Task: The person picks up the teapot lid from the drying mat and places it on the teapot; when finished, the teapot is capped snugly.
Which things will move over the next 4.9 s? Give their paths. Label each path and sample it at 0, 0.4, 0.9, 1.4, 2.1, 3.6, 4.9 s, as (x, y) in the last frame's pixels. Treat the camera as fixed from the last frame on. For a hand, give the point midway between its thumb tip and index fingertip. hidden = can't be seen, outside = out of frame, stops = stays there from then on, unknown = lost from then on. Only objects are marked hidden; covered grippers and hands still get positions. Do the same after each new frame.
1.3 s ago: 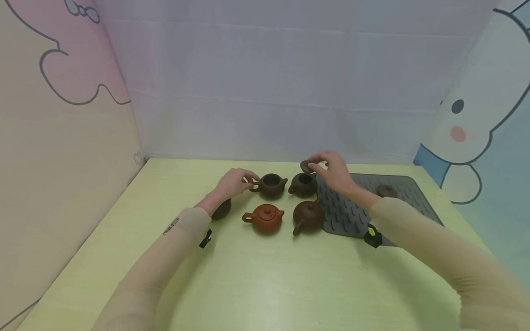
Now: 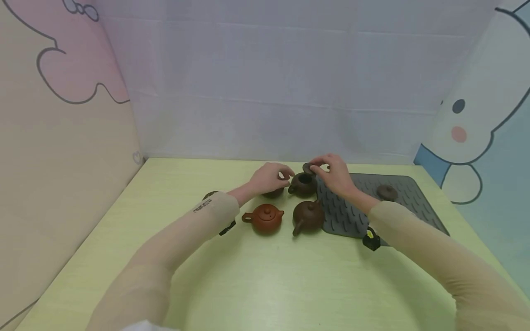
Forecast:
dark brown clay teapot lid: (308, 168) (309, 169) (307, 171) (304, 177) stops
left hand: (291, 180) (294, 184) (292, 185) (292, 184) (292, 185) (254, 179) (253, 184)
right hand: (309, 166) (309, 166) (308, 168) (304, 174) (303, 176) (303, 176) (334, 167)

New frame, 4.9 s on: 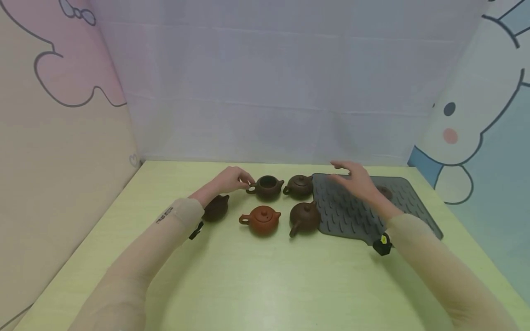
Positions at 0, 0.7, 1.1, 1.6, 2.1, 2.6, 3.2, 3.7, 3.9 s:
brown clay teapot lid: (383, 192) (383, 192) (383, 192) (380, 192) (374, 185) (359, 172) (327, 163) (300, 160) (291, 160)
right hand: (329, 169) (381, 169) (385, 182) (382, 187) (375, 179) (359, 168) (329, 157) (301, 155) (292, 156)

